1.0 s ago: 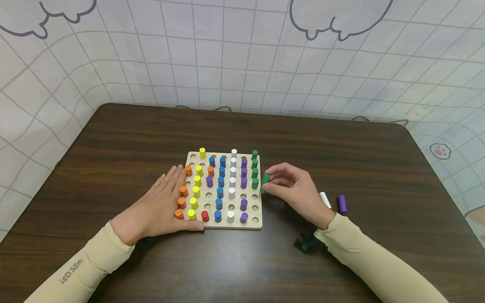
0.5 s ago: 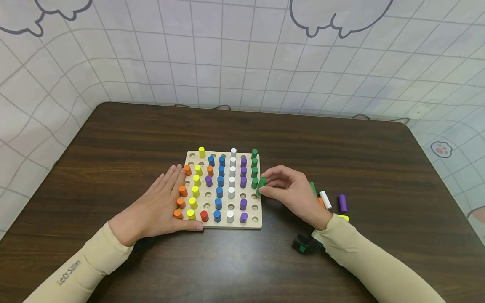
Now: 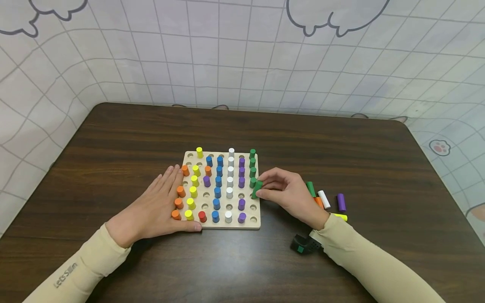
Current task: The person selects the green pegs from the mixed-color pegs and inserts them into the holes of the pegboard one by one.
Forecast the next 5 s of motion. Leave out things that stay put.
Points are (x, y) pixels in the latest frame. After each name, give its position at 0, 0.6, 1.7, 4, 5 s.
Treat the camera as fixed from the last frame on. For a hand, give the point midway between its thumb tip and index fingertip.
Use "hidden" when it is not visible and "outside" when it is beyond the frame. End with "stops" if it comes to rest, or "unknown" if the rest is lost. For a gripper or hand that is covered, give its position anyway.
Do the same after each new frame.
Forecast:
right hand: (256, 186) (255, 188) (254, 189) (295, 182) (287, 186)

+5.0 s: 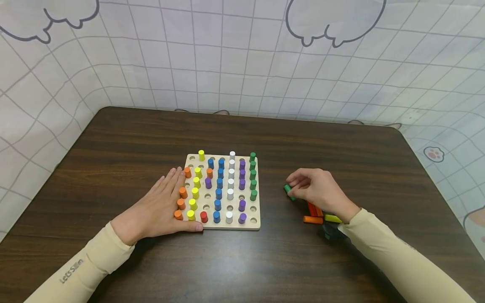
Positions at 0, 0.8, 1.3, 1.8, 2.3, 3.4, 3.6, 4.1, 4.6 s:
green wooden peg: (289, 192) (284, 194) (282, 197) (280, 196) (275, 190) (261, 195) (258, 197) (256, 202) (255, 204)
right hand: (286, 188) (281, 196) (281, 197) (279, 197) (272, 189) (259, 192) (257, 194) (256, 199) (255, 202)

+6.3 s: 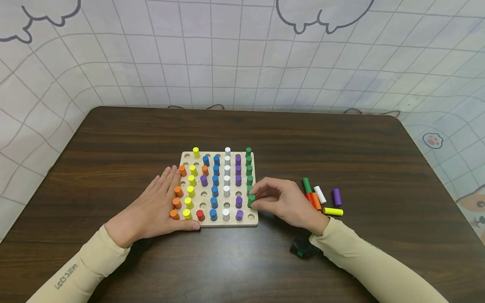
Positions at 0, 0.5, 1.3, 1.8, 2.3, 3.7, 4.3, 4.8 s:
green wooden peg: (307, 185) (307, 185) (307, 185) (307, 185) (307, 185) (303, 186) (302, 185) (297, 187)
right hand: (250, 198) (251, 199) (270, 184) (289, 178) (299, 178) (300, 181) (299, 181) (294, 183)

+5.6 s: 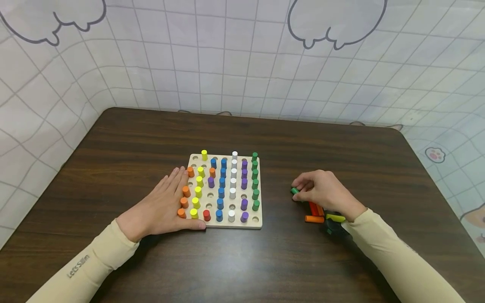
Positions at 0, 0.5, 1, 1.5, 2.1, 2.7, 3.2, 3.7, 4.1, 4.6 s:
green wooden peg: (295, 192) (291, 192) (280, 194) (273, 199) (265, 209) (259, 214) (257, 216) stops
right hand: (292, 193) (287, 192) (278, 193) (271, 199) (264, 206) (258, 211) (257, 213) (257, 213) (261, 210) (274, 197)

